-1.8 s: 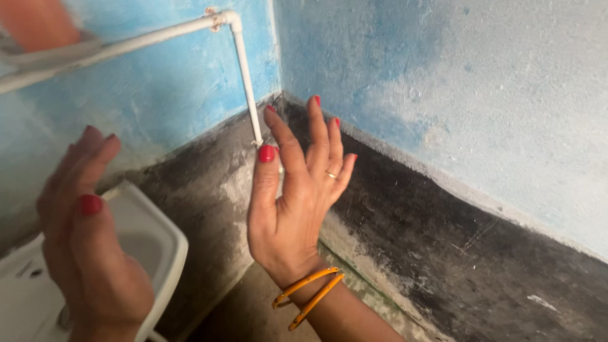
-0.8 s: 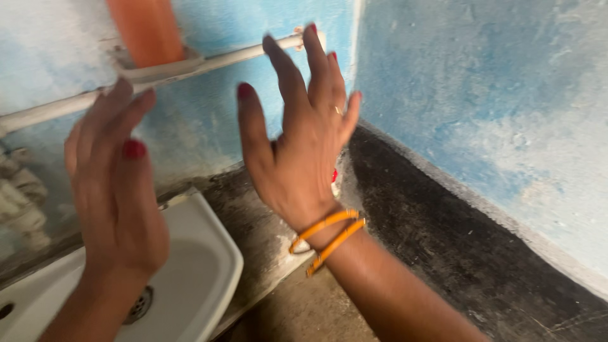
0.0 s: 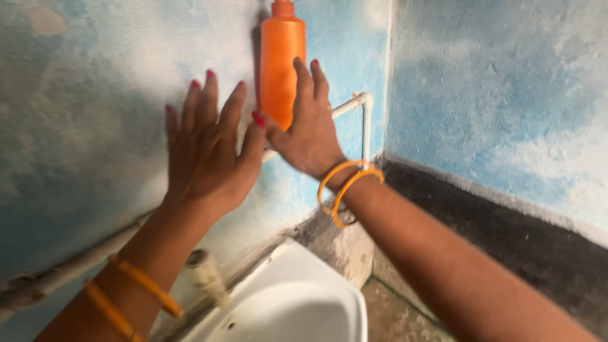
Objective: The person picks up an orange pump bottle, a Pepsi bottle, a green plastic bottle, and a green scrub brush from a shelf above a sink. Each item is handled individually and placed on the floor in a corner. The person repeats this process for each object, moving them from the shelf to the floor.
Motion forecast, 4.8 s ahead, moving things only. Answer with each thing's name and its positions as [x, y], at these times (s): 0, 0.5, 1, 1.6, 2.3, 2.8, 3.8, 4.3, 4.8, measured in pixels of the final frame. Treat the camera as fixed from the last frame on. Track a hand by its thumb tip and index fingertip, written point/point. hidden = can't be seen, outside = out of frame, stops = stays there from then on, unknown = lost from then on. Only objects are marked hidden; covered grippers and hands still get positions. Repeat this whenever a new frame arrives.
orange pump bottle: [281, 66] [272, 76] [285, 74] [287, 72] [298, 45] [356, 74] [451, 146] [501, 152] [464, 177]
left hand: [260, 122]/[239, 82] [232, 108]/[210, 87] [273, 82]/[254, 73] [264, 62]/[245, 61] [281, 40]/[260, 34] [352, 69]/[337, 60] [470, 138]/[434, 117] [506, 154]/[487, 133] [460, 187]/[450, 165]
right hand: [262, 124]/[305, 59] [237, 108]/[297, 58] [269, 91]/[311, 55] [259, 67]/[306, 50] [272, 44]/[312, 17] [335, 78]/[372, 48] [452, 165]/[453, 96] [499, 168]/[497, 114] [457, 195]/[464, 153]

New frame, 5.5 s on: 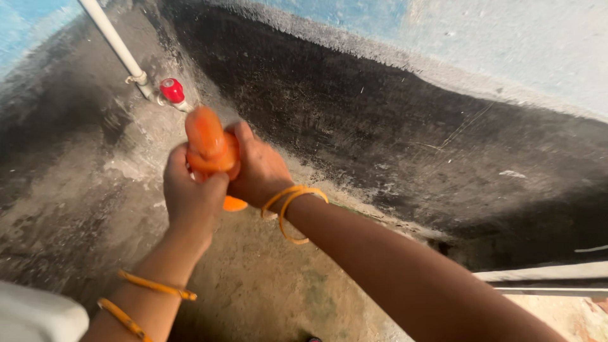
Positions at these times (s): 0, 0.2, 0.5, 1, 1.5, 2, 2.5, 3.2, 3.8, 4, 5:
orange pump bottle: [216, 160] [232, 183] [243, 203] [239, 229] [220, 263] [183, 294] stops
left hand: [223, 173]/[206, 141] [238, 196]/[218, 172] [255, 215]/[234, 196] [248, 238]/[233, 221] [231, 267]/[218, 259] [193, 296]/[176, 295] [183, 289]/[165, 293] [186, 295]/[167, 299] [184, 316]/[148, 325] [202, 318]/[166, 327] [185, 286]/[156, 282]
right hand: [209, 179]/[226, 133] [230, 201]/[241, 163] [239, 222]/[251, 190] [241, 241]/[244, 217] [230, 269]/[222, 248] [197, 300]/[196, 278] [191, 303]/[185, 285] [191, 307]/[186, 290] [192, 316]/[187, 295] [184, 324]/[182, 302] [188, 284]/[191, 253]

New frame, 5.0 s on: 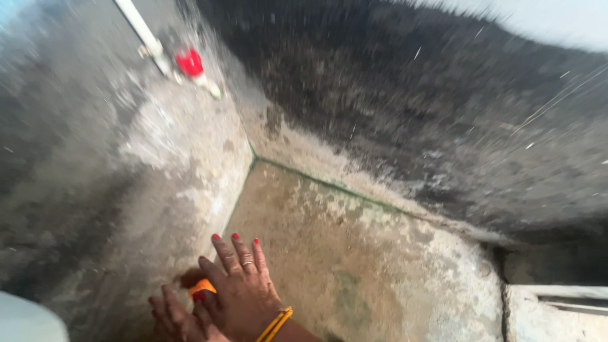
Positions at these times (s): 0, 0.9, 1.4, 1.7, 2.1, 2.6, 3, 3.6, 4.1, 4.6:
left hand: [199, 296]/[166, 289] [174, 153]/[59, 45] unknown
right hand: [199, 298]/[203, 258] [152, 178]/[186, 59] unknown

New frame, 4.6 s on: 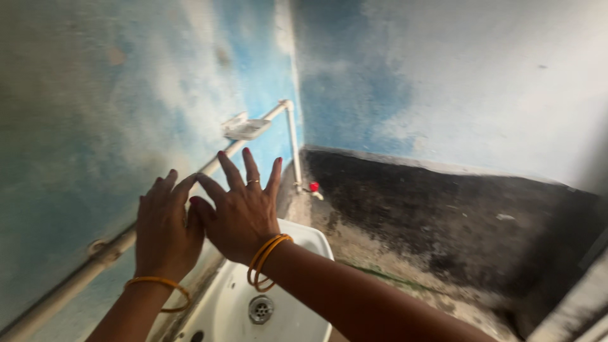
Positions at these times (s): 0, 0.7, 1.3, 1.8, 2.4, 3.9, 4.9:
left hand: [196, 205]/[192, 178] [11, 238]/outside outside outside unknown
right hand: [196, 203]/[200, 174] [18, 230]/[11, 185] outside outside unknown

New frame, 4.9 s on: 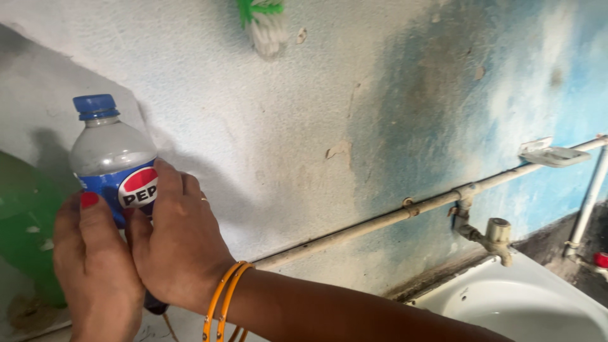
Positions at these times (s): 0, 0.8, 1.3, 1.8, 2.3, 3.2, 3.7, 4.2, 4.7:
Pepsi bottle with blue cap: [128, 201] [223, 176] [294, 162] [377, 164] [468, 176] [600, 219] outside outside outside
left hand: [89, 200]/[97, 190] [193, 174]/[197, 166] [273, 152]/[279, 146] [362, 152]/[369, 154] [457, 159]/[465, 163] [583, 205]/[597, 202] outside outside outside
right hand: [134, 218]/[165, 162] [228, 196]/[257, 144] [296, 176]/[325, 130] [382, 174]/[417, 136] [470, 187]/[510, 152] [591, 230]/outside outside outside outside

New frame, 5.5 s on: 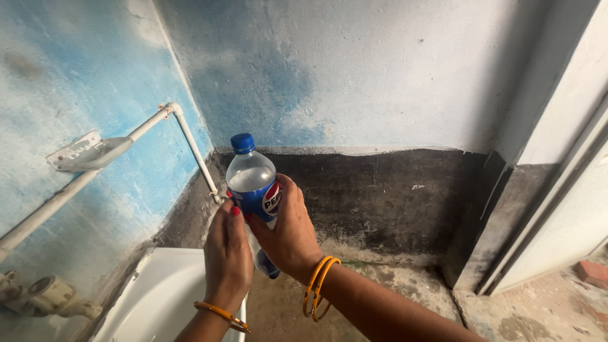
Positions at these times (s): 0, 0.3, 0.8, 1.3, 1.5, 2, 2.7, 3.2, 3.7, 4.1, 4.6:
Pepsi bottle with blue cap: [257, 202] [266, 205] [278, 211] [269, 209] [266, 208] [271, 181] [310, 154] [294, 175] [281, 205] [284, 237] [280, 278]
left hand: [235, 209]/[239, 199] [243, 210]/[250, 200] [251, 212]/[261, 203] [238, 206]/[258, 205] [233, 206]/[253, 203] [245, 179]/[255, 179] [294, 154]/[296, 157] [279, 176]/[280, 178] [270, 211]/[272, 210] [274, 246]/[276, 243] [266, 291]/[268, 289]
right hand: [249, 217]/[279, 175] [259, 214]/[288, 179] [269, 222]/[305, 185] [263, 217]/[298, 182] [258, 215]/[293, 182] [266, 184]/[291, 156] [312, 158]/[322, 138] [295, 178]/[303, 161] [289, 211]/[288, 194] [293, 241]/[290, 228] [290, 279]/[285, 267]

